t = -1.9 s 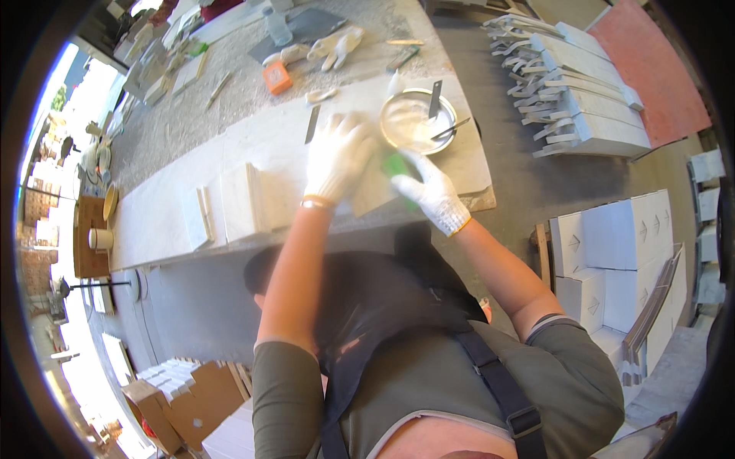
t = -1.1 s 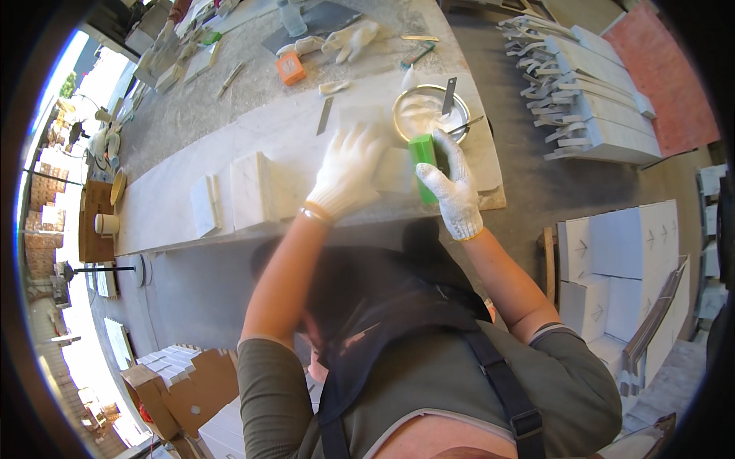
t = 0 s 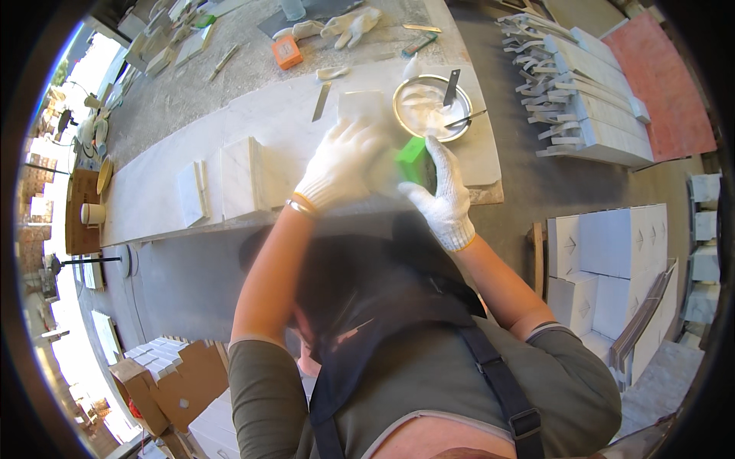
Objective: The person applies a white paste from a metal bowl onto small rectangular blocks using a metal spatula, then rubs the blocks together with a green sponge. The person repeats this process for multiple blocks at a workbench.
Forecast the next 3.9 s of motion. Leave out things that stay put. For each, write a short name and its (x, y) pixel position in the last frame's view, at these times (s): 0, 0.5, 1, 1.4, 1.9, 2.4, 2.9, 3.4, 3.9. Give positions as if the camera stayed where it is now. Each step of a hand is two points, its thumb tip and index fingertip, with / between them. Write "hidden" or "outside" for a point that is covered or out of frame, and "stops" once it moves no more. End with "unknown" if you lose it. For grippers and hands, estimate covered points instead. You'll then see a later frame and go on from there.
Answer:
green sanding sponge: (415, 162) (421, 169) (436, 174) (432, 168) (439, 164) (419, 160) (431, 161) (422, 195) (416, 180)
rectangular white marble tile: (380, 171) (383, 173) (387, 171) (387, 171) (389, 171) (385, 171) (388, 161) (387, 223) (355, 227)
left hand: (374, 177)/(386, 143) (382, 172)/(386, 145) (384, 176)/(388, 140) (382, 174)/(388, 139) (386, 176)/(389, 141) (387, 174)/(389, 143) (379, 170)/(385, 137) (382, 235)/(377, 197) (372, 249)/(344, 204)
right hand: (408, 188)/(434, 141) (414, 190)/(435, 143) (425, 191)/(445, 146) (420, 187)/(440, 141) (427, 185)/(449, 141) (415, 188)/(434, 139) (428, 187)/(449, 137) (424, 222)/(429, 174) (409, 209)/(420, 159)

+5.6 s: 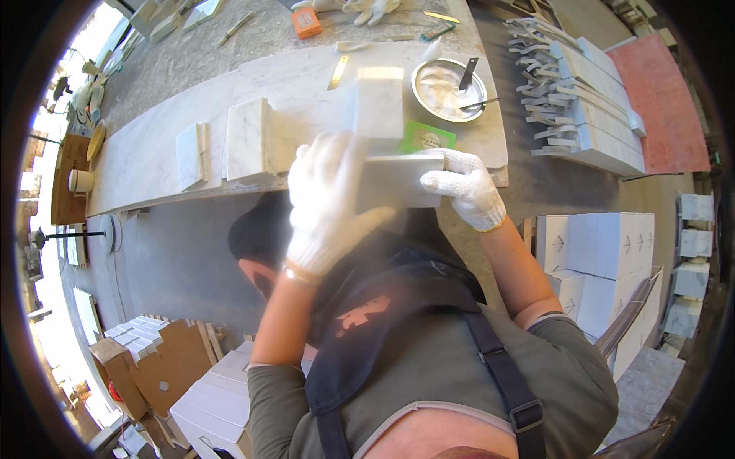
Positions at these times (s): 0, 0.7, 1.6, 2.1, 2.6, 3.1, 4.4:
rectangular white marble tile: (394, 181) (379, 190) (390, 183) (388, 183) (404, 195) (360, 166) (386, 161)
left hand: (375, 205)/(361, 142) (343, 198)/(337, 181) (303, 181)/(362, 179) (300, 182)/(361, 181) (377, 197)/(389, 185) (341, 177)/(342, 166) (357, 162)/(344, 137)
right hand: (425, 180)/(409, 161) (449, 140)/(425, 142) (444, 142)/(424, 141) (439, 138)/(419, 134) (416, 136)/(394, 134) (408, 177)/(389, 163) (417, 170)/(409, 150)

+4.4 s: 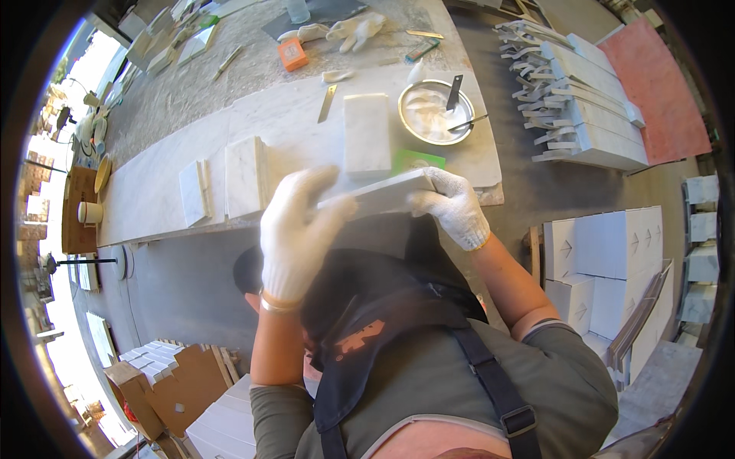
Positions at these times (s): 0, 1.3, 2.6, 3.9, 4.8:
rectangular white marble tile: (374, 195) (418, 149) (432, 139) (432, 114) (435, 117)
thin metal spatula blade: (467, 123) (463, 117) (461, 88) (470, 76) (472, 74)
left hand: (343, 201)/(331, 176) (411, 140)/(402, 138) (428, 137)/(415, 136) (432, 125)/(418, 120) (431, 128)/(418, 121)
right hand: (406, 200)/(399, 180) (478, 119)/(478, 115) (483, 89)/(478, 89) (489, 89)/(484, 82) (492, 89)/(487, 82)

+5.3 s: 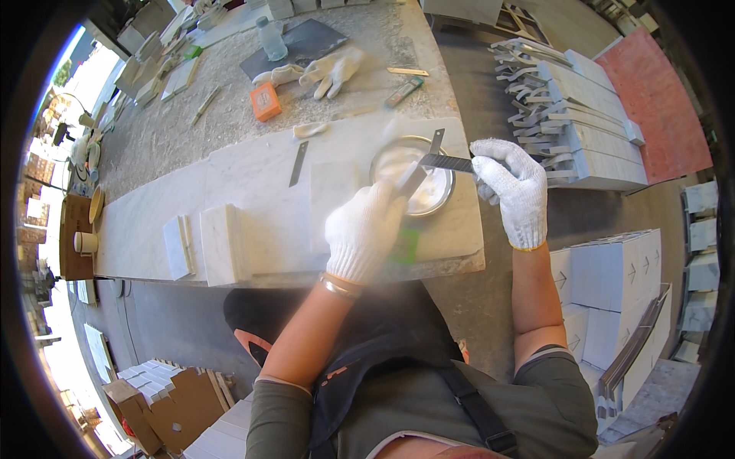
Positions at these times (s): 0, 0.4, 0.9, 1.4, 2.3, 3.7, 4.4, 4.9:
thin metal spatula blade: (447, 163) (447, 169) (436, 187) stops
small white squeeze bottle: hidden hidden hidden (403, 120) (455, 174) (461, 181) stops
right hand: (477, 161)/(474, 149) (477, 166)/(475, 151) (446, 178)/(452, 171) (406, 140)/(398, 125) (465, 183)/(456, 157) (472, 194)/(465, 170) stops

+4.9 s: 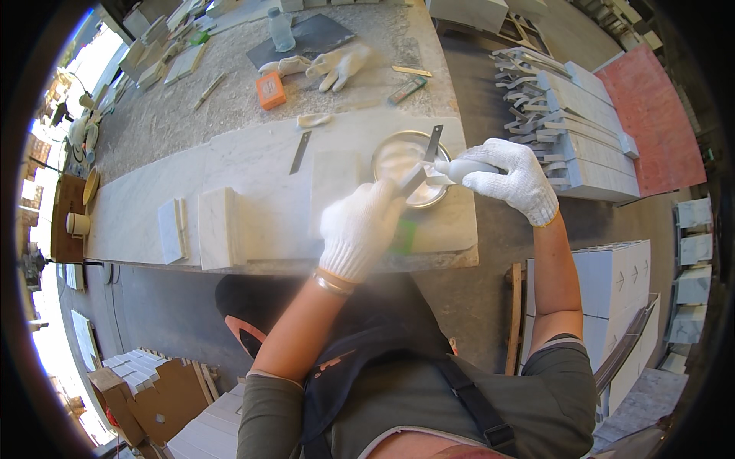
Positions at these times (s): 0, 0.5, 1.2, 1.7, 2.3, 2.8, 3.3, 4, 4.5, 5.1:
rectangular white marble tile: (409, 185) (407, 185) (398, 189) (392, 192) (393, 192) (398, 191) stops
thin metal spatula blade: (441, 180) (441, 180) (441, 180) (441, 179) (432, 169) (438, 161) (436, 166) (436, 167) (433, 172) (436, 174)
small white squeeze bottle: (463, 170) (467, 143) (386, 116) stops
left hand: (401, 202)/(390, 194) (398, 201)/(387, 190) (390, 204)/(380, 195) (386, 206)/(374, 195) (386, 207)/(376, 195) (389, 206)/(380, 196) stops
right hand: (470, 185)/(464, 163) (470, 155)/(461, 130) (393, 123)/(388, 111) (445, 168)/(453, 163) (438, 165)/(433, 160) (462, 165)/(453, 158) (458, 169)/(451, 157) (459, 174)/(454, 159) stops

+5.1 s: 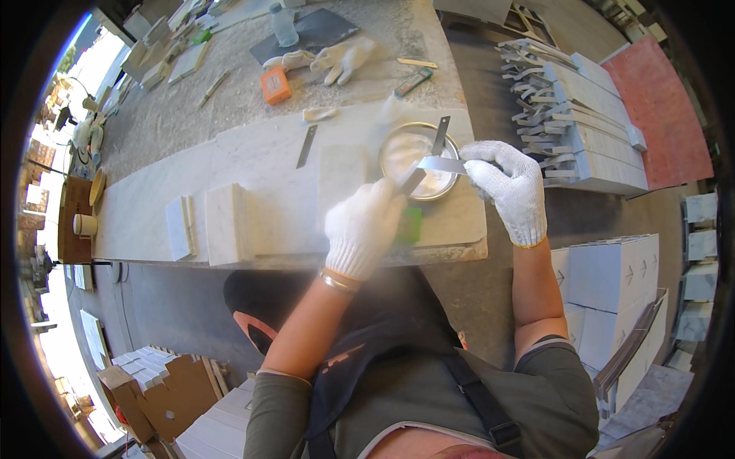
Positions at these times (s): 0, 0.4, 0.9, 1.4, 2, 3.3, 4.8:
thin metal spatula blade: (443, 165) (451, 167) (450, 179) stops
small white squeeze bottle: (389, 111) (389, 111) (389, 111) (391, 99) (462, 165) (460, 166) (392, 111)
right hand: (471, 164)/(463, 152) (478, 165)/(470, 154) (446, 146)/(455, 133) (392, 109)/(392, 96) (465, 175)/(455, 155) (466, 175)/(455, 161) (404, 117)/(400, 106)

